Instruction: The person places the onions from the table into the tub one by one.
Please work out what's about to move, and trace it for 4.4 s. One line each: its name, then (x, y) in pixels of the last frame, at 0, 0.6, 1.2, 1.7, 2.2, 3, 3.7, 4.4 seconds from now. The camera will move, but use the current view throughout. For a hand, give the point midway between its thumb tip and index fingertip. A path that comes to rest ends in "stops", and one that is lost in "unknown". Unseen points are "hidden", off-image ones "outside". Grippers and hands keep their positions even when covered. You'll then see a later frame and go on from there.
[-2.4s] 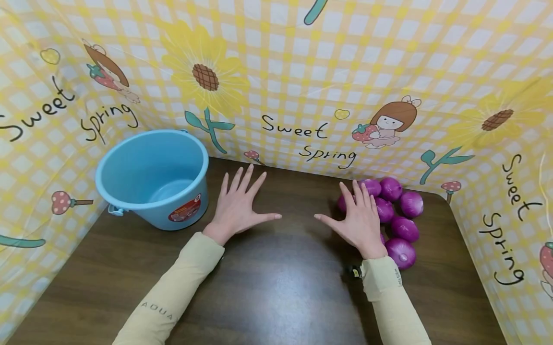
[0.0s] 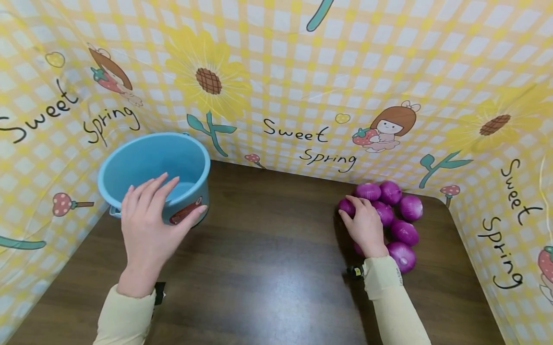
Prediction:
blue plastic tub: (156, 179) (156, 179) (156, 181) (171, 181) (191, 182) (254, 195) (287, 223) (287, 234)
purple onion: (348, 207) (348, 207) (348, 207) (348, 203) (349, 197) (355, 196) (363, 196) (363, 197)
left hand: (183, 194) (175, 201) (171, 198) (184, 200) (202, 206) (251, 231) (271, 269) (255, 270)
right hand: (333, 202) (333, 202) (334, 203) (335, 198) (338, 192) (347, 191) (356, 192) (357, 192)

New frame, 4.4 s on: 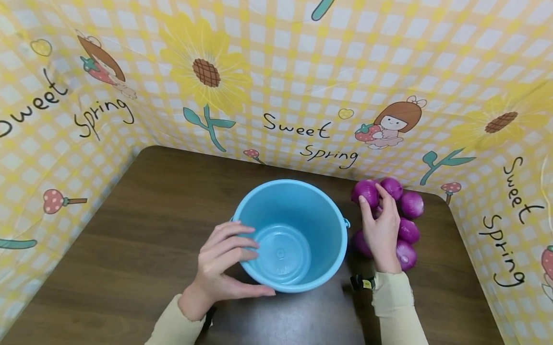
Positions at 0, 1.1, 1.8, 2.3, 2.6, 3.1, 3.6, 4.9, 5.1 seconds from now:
purple onion: (365, 195) (364, 194) (362, 189) (361, 188) (358, 186) (356, 184) (355, 184) (345, 191) (341, 193)
left hand: (257, 272) (255, 256) stops
right hand: (359, 190) (357, 189) (356, 186) (355, 184) (353, 183) (351, 182) (351, 182) (344, 192) (341, 194)

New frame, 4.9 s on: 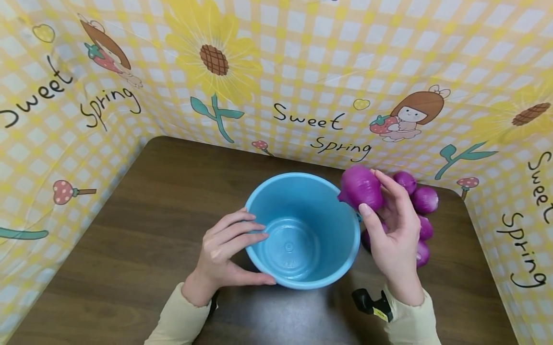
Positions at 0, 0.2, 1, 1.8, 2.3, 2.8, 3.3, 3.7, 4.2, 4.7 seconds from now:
purple onion: (360, 189) (357, 190) (355, 190) (350, 190) (347, 190) (332, 198) (325, 205) (289, 243) stops
right hand: (359, 189) (355, 191) (353, 192) (351, 192) (346, 193) (326, 198) (316, 209) (318, 207) (323, 206) (332, 203)

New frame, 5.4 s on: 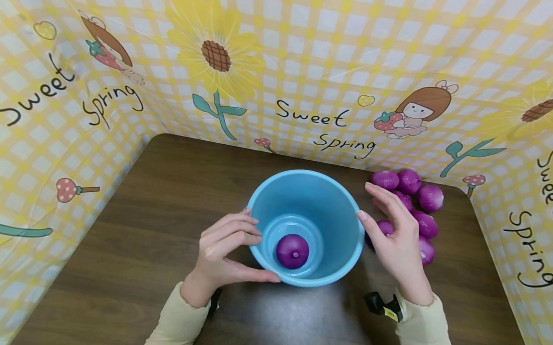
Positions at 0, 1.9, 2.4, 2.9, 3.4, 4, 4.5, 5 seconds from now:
right hand: (352, 199) (382, 200) (380, 200) (379, 203) (375, 208) (371, 217) (368, 226) (367, 227)

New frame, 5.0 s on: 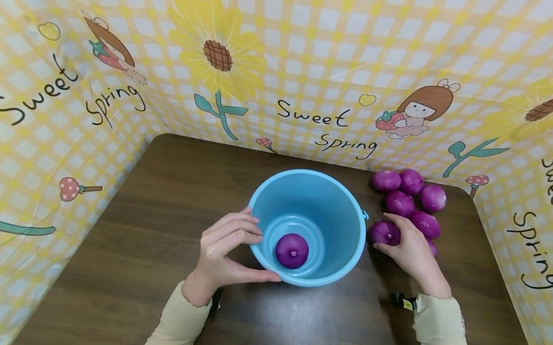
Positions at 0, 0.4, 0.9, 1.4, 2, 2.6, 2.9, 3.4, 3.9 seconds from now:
purple onion: (385, 236) (384, 236) (384, 236) (385, 235) (385, 230) (382, 228) (382, 225) (381, 221) (381, 218)
right hand: (369, 227) (368, 231) (368, 231) (369, 230) (368, 226) (366, 223) (366, 222) (366, 218) (366, 214)

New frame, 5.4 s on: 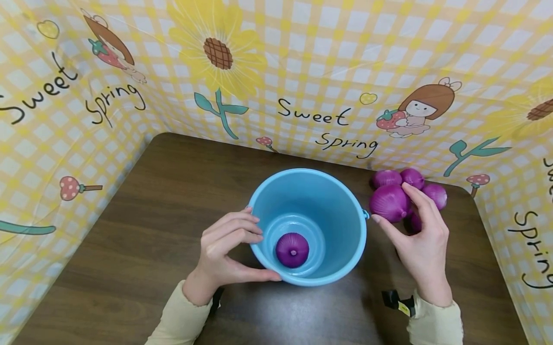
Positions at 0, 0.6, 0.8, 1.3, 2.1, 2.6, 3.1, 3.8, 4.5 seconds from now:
purple onion: (390, 203) (390, 200) (390, 200) (376, 199) (348, 199) (341, 201) (331, 207) (286, 255) (286, 255)
right hand: (378, 203) (377, 199) (376, 197) (363, 195) (338, 198) (327, 200) (325, 202) (334, 200) (344, 202)

